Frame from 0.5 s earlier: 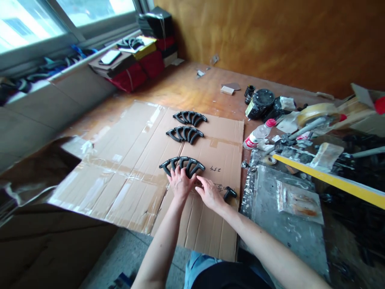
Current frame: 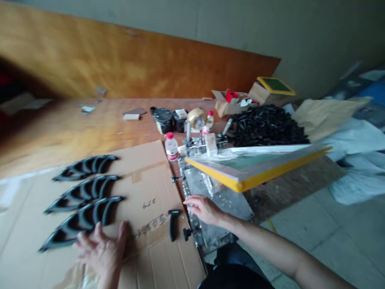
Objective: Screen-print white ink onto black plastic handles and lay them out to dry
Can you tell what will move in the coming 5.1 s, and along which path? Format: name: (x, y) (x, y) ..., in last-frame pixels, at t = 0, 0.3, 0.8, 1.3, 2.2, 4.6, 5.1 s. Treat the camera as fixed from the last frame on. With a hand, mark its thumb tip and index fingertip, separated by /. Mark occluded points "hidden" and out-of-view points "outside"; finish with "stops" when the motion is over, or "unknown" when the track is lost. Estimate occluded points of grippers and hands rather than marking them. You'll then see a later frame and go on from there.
screen printing frame with yellow edge: (253, 163) (253, 163) (253, 163) (246, 160) (228, 196) (202, 163) (219, 157)
small wooden squeegee: (211, 144) (211, 144) (211, 144) (211, 144) (214, 155) (215, 143) (215, 143)
black plastic handle: hidden hidden hidden (216, 180) hidden (169, 230) (169, 230)
black plastic handle: hidden hidden hidden hidden hidden (258, 164) (225, 178)
right hand: (191, 207)/(184, 203) (253, 174)/(248, 171) (250, 172)/(243, 167) (225, 182)/(219, 180) (216, 160)/(213, 154) (256, 165)/(251, 163) (225, 179)/(224, 173)

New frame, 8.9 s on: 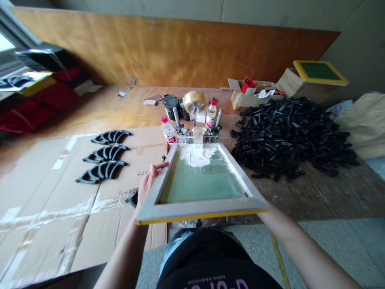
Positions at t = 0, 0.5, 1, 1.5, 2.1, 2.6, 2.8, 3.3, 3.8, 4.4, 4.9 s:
screen printing frame with yellow edge: (200, 178) (200, 182) (200, 183) (201, 175) (195, 148) (195, 148) (195, 148) (201, 185) (200, 182) (200, 183) (201, 156)
small wooden squeegee: (199, 136) (198, 156) (200, 173) (200, 133) (200, 133) (200, 133) (200, 133) (200, 133) (199, 155) (202, 169) (200, 130)
black plastic handle: hidden hidden hidden hidden (178, 191) (126, 206) (126, 207) stops
black plastic handle: hidden hidden hidden hidden hidden (247, 169) (209, 167) hidden hidden hidden hidden
left hand: (156, 166)/(167, 165) (174, 184)/(170, 177) (174, 184)/(170, 177) (155, 162)/(166, 160) (176, 189)/(180, 193) (137, 200)/(130, 210) (146, 167)/(147, 170) (161, 171)/(169, 170) (175, 184)/(173, 179) (174, 183)/(172, 178) (153, 151)/(163, 147)
right hand: (216, 163)/(217, 159) (201, 158)/(199, 160) (203, 172)/(199, 173) (222, 136)/(221, 133) (203, 189)/(200, 187) (243, 172)/(242, 168) (216, 168)/(211, 164) (225, 155)/(222, 153) (201, 158)/(199, 159) (201, 170)/(197, 169) (225, 143)/(223, 142)

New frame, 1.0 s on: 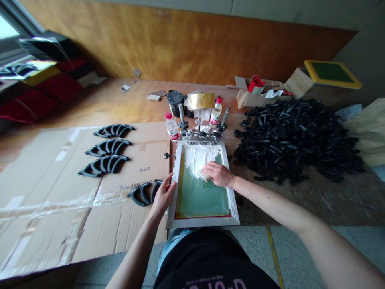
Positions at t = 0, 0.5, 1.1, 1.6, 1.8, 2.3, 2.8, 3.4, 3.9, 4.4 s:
screen printing frame with yellow edge: (203, 183) (207, 176) (203, 148) (203, 148) (203, 148) (206, 187) (203, 182) (203, 183) (209, 158) (205, 148)
small wooden squeegee: (205, 173) (207, 132) (207, 132) (207, 132) (207, 132) (207, 132) (204, 155) (206, 169) (205, 129) (205, 129)
black plastic handle: hidden hidden (180, 189) (128, 202) (127, 202) stops
black plastic handle: hidden hidden hidden (251, 172) (212, 167) hidden hidden hidden hidden (182, 189)
left hand: (176, 182)/(173, 175) (159, 160)/(170, 158) (178, 188)/(183, 192) (139, 196)/(131, 206) (149, 164)/(150, 167) (165, 170)/(173, 168) (177, 183)/(175, 177) (177, 182)/(174, 176) (158, 148)/(168, 145) (182, 187)/(187, 191)
right hand: (207, 172)/(203, 173) (227, 136)/(226, 133) (205, 189)/(203, 187) (247, 173)/(245, 169) (220, 168)/(215, 164) (230, 155)/(226, 154) (204, 158)/(202, 159) (204, 169)/(200, 169) (230, 143)/(228, 142) (197, 192)/(197, 189)

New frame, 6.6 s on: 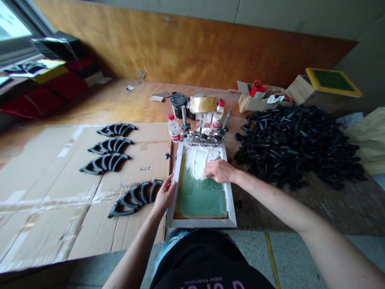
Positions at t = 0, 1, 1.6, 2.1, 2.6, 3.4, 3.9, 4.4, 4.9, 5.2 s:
screen printing frame with yellow edge: (202, 183) (215, 146) (209, 149) stops
small wooden squeegee: (207, 171) (206, 131) stops
black plastic handle: (145, 191) (145, 191) (145, 191) (136, 194) (129, 197) (113, 180) (117, 182) stops
black plastic handle: (136, 195) (136, 195) (136, 195) (125, 202) (120, 201) (104, 181) (108, 183) stops
black plastic handle: (127, 201) (127, 201) (127, 201) (118, 208) (112, 204) (95, 181) (99, 184) stops
black plastic handle: (119, 211) (119, 211) (119, 211) (108, 216) (102, 208) (85, 186) (90, 188) stops
black plastic handle: hidden (206, 168) (158, 207) (124, 209) (98, 210) (75, 193) (80, 193) stops
left hand: (176, 182)/(174, 176) (158, 140)/(169, 138) (151, 209)/(161, 213) unknown
right hand: (208, 173)/(206, 174) (217, 165)/(217, 159) (165, 214)/(164, 209) (132, 207)/(139, 199) (125, 212)/(129, 201) (105, 205)/(106, 194) (234, 161)/(231, 158) (234, 158)/(237, 156) (245, 181)/(242, 180) (243, 167)/(238, 163)

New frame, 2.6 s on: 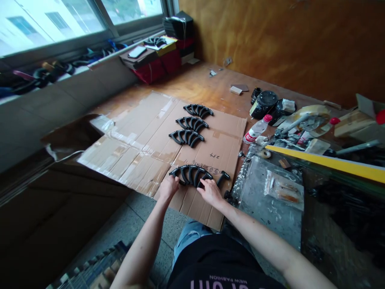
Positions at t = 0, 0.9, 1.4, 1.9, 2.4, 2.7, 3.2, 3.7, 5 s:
screen printing frame with yellow edge: (328, 163) (328, 163) (328, 163) (328, 163) (328, 163) (328, 163) (328, 163) (313, 195) (289, 212)
small wooden squeegee: (316, 147) (316, 147) (316, 147) (316, 147) (316, 147) (316, 147) (316, 147) (316, 147) (296, 174)
black plastic handle: (201, 177) (192, 155) (194, 159) stops
black plastic handle: (194, 176) (187, 153) (189, 156) stops
black plastic handle: (188, 175) (181, 150) (183, 154) stops
black plastic handle: (182, 175) (174, 151) (176, 154) stops
black plastic handle: (174, 173) (167, 153) stops
black plastic handle: hidden hidden hidden hidden hidden (339, 206) (288, 190) hidden hidden
left hand: (176, 178)/(176, 183) (191, 160)/(183, 155) unknown
right hand: (198, 189)/(200, 180) (192, 176)/(192, 167) (336, 201)/(327, 195) (320, 193)/(323, 191) (334, 230)/(326, 225) (336, 211)/(325, 202) (294, 196)/(288, 191) (322, 194)/(325, 188) (302, 183)/(300, 173)

